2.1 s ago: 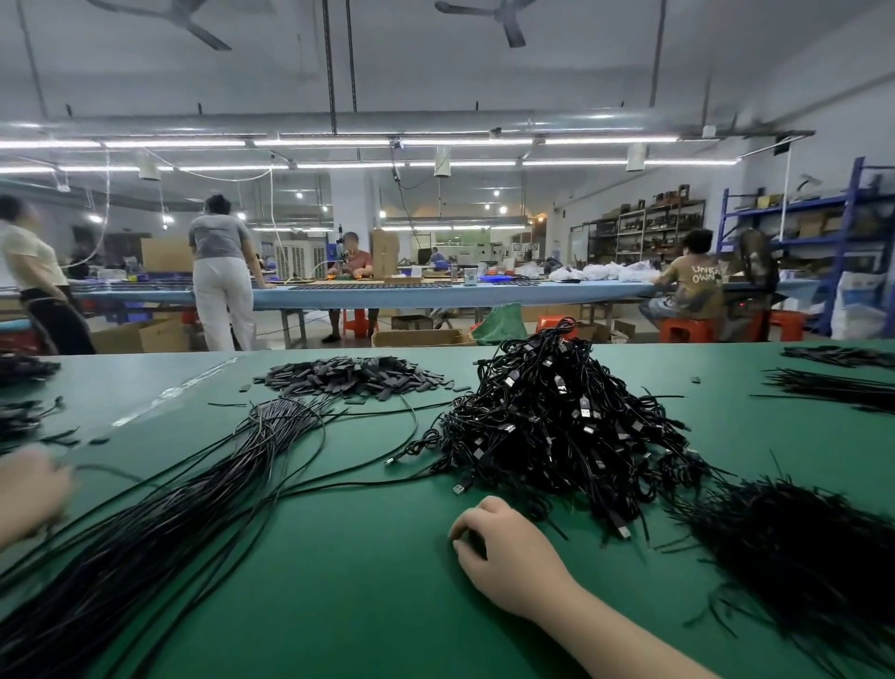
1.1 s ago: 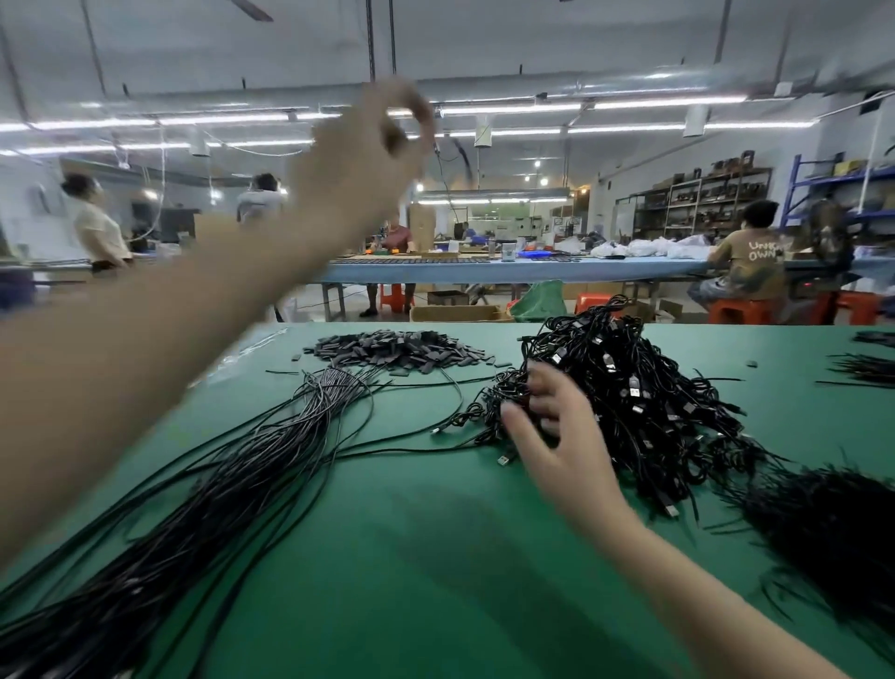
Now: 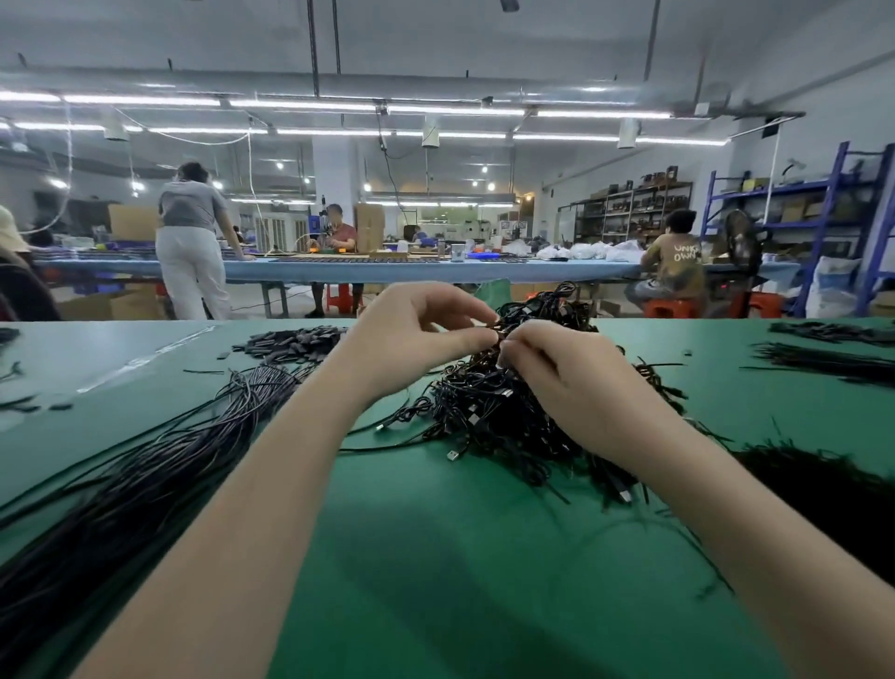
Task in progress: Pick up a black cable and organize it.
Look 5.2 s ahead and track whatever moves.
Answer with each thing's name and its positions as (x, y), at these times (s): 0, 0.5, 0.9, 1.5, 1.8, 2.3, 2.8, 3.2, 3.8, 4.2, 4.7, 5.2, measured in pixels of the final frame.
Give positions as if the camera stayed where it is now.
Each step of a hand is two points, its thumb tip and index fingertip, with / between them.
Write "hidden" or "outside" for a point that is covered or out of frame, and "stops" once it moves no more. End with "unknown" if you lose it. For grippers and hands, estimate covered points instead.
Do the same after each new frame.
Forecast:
black USB cable: (501, 343) (465, 348) (457, 376) (455, 333) (417, 359) (441, 345) (487, 394) (491, 395) (501, 454) (495, 466) (508, 466) (464, 454)
left hand: (502, 330)/(501, 313) (451, 253)/(505, 288) (488, 341)/(505, 403) (455, 277)/(504, 303) (469, 304)/(472, 349) (440, 269)/(451, 281) (498, 341)/(514, 380) (503, 336)/(525, 360) (461, 452)/(486, 421) (479, 472)/(459, 475) (506, 467)/(491, 478) (463, 453)/(447, 487)
right hand: (508, 338)/(499, 361) (467, 366)/(447, 398) (494, 337)/(482, 382) (482, 351)/(463, 375) (497, 413)/(522, 454) (479, 391)/(457, 416) (493, 387)/(484, 387) (471, 389)/(467, 411) (505, 464)/(517, 481) (492, 467)/(508, 480) (519, 456)/(526, 452) (675, 512)/(666, 493)

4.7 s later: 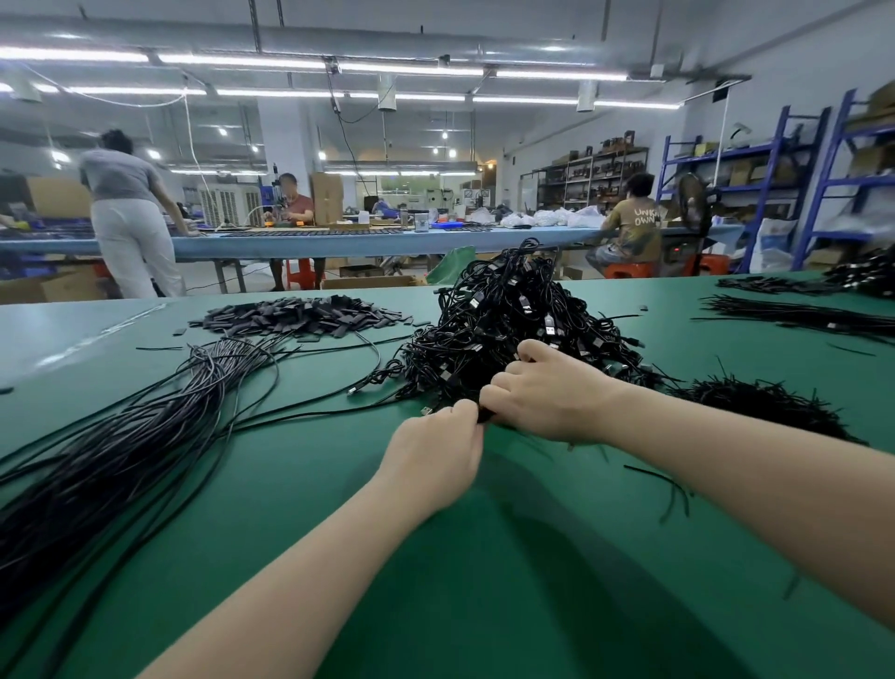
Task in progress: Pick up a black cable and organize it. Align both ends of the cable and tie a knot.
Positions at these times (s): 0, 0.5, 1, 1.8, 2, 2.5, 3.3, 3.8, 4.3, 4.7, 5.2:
black USB cable: (480, 413) (437, 404) (425, 402) (401, 383) (419, 396) (433, 413) (445, 397) (445, 401) (448, 403) (434, 411) (434, 389)
black twist tie: hidden (634, 437) (585, 396) (440, 423) (448, 395) (438, 408) (450, 400) (448, 409) (455, 407) (444, 408) (452, 398)
left hand: (479, 414)/(465, 425) (436, 404)/(423, 437) (429, 402)/(430, 429) (403, 386)/(406, 411) (422, 396)/(415, 425) (434, 422)/(427, 421) (441, 387)/(450, 401) (439, 394)/(441, 408) (448, 395)/(447, 414) (419, 363)/(429, 420) (422, 373)/(455, 389)
right hand: (490, 402)/(497, 399) (633, 444)/(625, 429) (585, 399)/(588, 402) (456, 425)/(438, 404) (461, 402)/(453, 395) (440, 414)/(443, 412) (449, 397)/(457, 403) (447, 405)/(453, 410) (457, 410)/(460, 422) (455, 415)/(461, 421) (463, 405)/(472, 418)

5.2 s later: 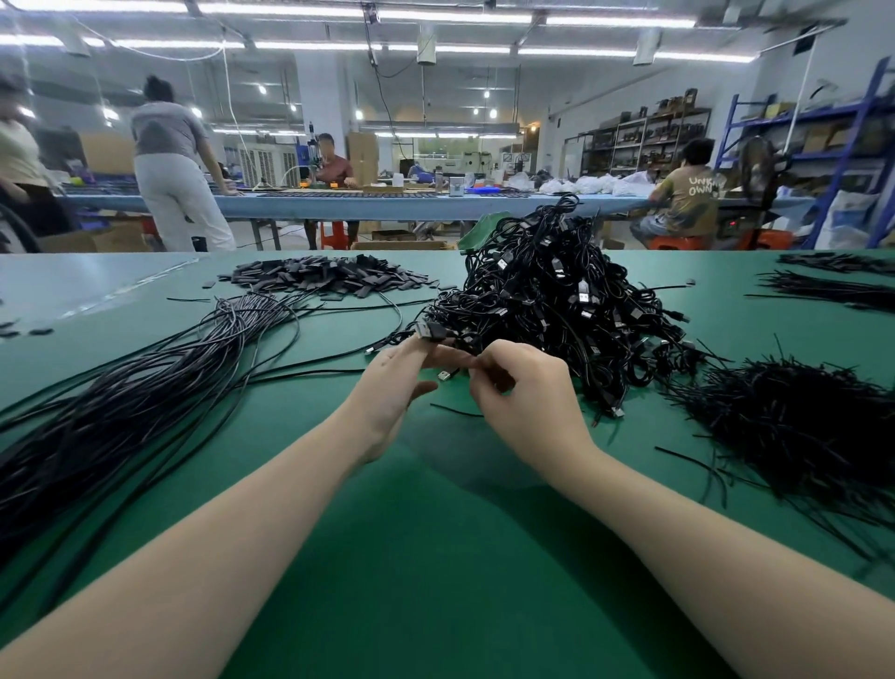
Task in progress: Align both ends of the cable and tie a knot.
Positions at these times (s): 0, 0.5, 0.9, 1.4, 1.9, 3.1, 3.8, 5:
black USB cable: (450, 350) (463, 373) (473, 370) (458, 378) (472, 373) (458, 363) (551, 192) hidden
left hand: (438, 333)/(471, 351) (450, 351)/(482, 352) (466, 378)/(475, 344) (466, 351)/(453, 332) (462, 377)/(480, 348) (464, 364)/(463, 369) (453, 396)/(477, 398) (460, 397)/(478, 394)
right hand: (480, 369)/(490, 383) (483, 364)/(486, 374) (483, 365)/(478, 371) (488, 365)/(490, 372) (489, 363)/(484, 365) (485, 367)/(487, 367) (580, 186)/(578, 156) (569, 268)/(563, 233)

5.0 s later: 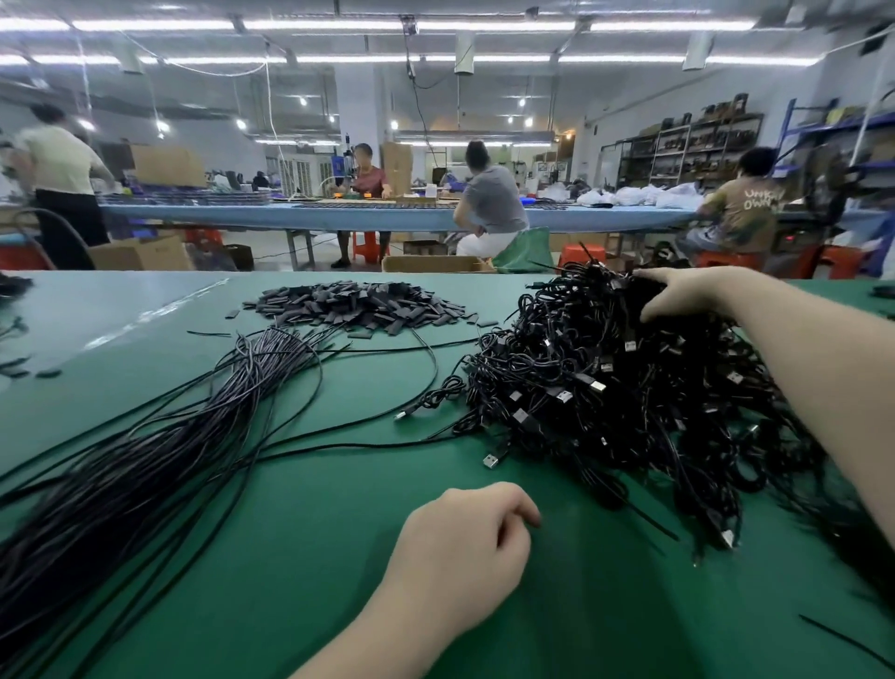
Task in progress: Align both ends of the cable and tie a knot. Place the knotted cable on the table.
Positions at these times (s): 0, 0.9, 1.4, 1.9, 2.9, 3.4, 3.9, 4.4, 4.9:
black USB cable: hidden hidden hidden (478, 159) (517, 390) (503, 420) (502, 433) (481, 443) (479, 377)
heap of bundled black USB cables: (622, 375) (683, 421) stops
left hand: (513, 513)/(537, 506) (21, 477)/outside unknown
right hand: (641, 321)/(631, 275) (497, 531)/(483, 517) (502, 526)/(484, 518) (466, 391)/(513, 267) (538, 401)/(509, 443) (537, 355)/(530, 420) (548, 346)/(540, 411) (575, 349)/(588, 409) (535, 411)/(518, 428)

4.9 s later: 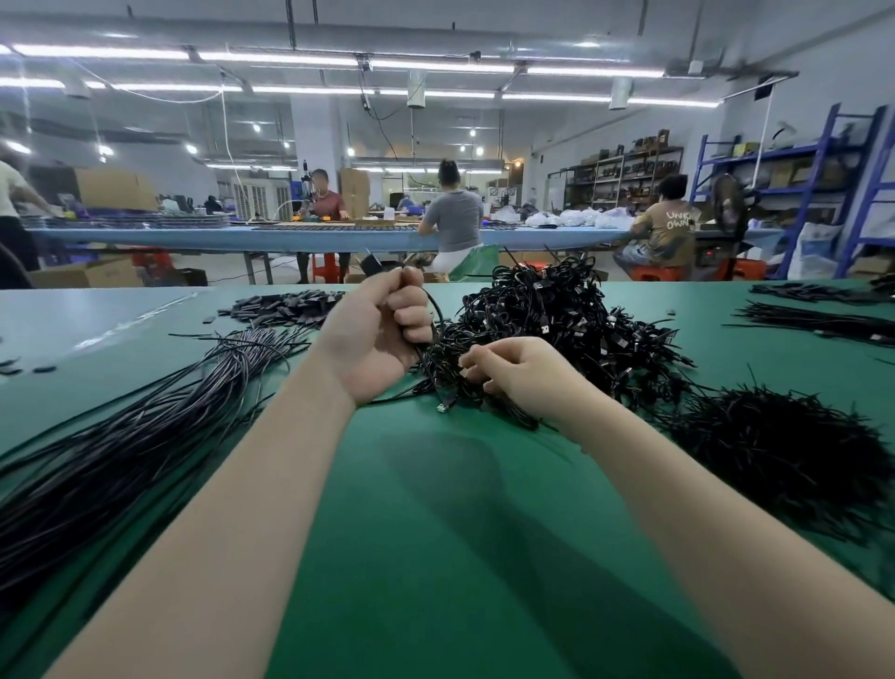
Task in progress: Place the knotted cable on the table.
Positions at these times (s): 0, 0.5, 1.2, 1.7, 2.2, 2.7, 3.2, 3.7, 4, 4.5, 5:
black USB cable: (428, 319) (439, 384) (451, 392) (468, 395) (455, 414) (455, 415) (460, 405) (476, 389) (484, 405) (475, 423) (500, 430)
left hand: (406, 269)/(412, 278) (447, 336)/(466, 357) (445, 344)/(472, 357) (460, 370)/(488, 388) (453, 378)/(465, 400) (453, 377)/(466, 400) (456, 367)/(465, 395) (475, 377)/(480, 394) (446, 412)/(484, 370) (456, 424)/(454, 425) (498, 431)/(475, 451)
right hand: (467, 343)/(458, 360) (455, 366)/(449, 377) (429, 391)/(447, 416) (468, 404)/(472, 412) (437, 430)/(460, 402) (459, 420)/(469, 407) (438, 413)/(438, 421) (474, 394)/(478, 417) (490, 414)/(497, 425) (470, 429)/(489, 420) (521, 430)/(529, 428)

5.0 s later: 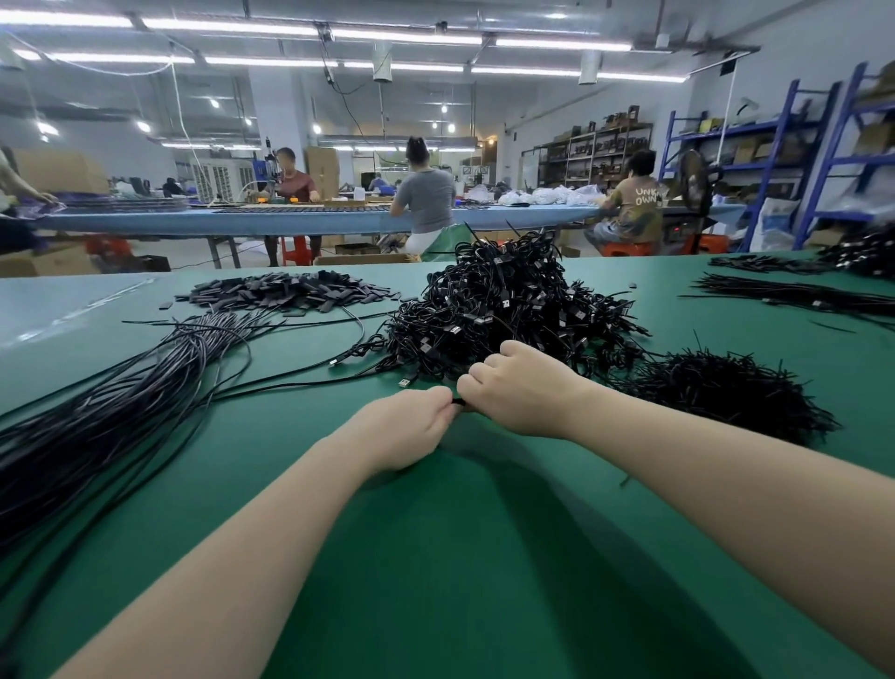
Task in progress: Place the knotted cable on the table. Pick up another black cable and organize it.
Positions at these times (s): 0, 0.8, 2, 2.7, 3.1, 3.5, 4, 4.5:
black USB cable: (457, 400) (411, 372) (417, 383) (498, 378) (433, 364) (432, 368) (448, 370) (436, 381)
black twist tie: hidden (591, 409) (417, 374) (506, 373) (437, 366) (435, 375) (457, 369) (445, 369)
left hand: (456, 401)/(433, 421) (404, 375)/(410, 400) (421, 391)/(420, 395) (485, 381)/(469, 403) (422, 356)/(428, 367) (427, 360)/(433, 369) (442, 361)/(446, 395) (431, 367)/(451, 356)
right hand: (478, 399)/(485, 397) (591, 415)/(605, 424) (424, 378)/(422, 378) (499, 375)/(500, 369) (437, 369)/(444, 375) (433, 374)/(433, 382) (466, 369)/(470, 373) (454, 369)/(452, 367)

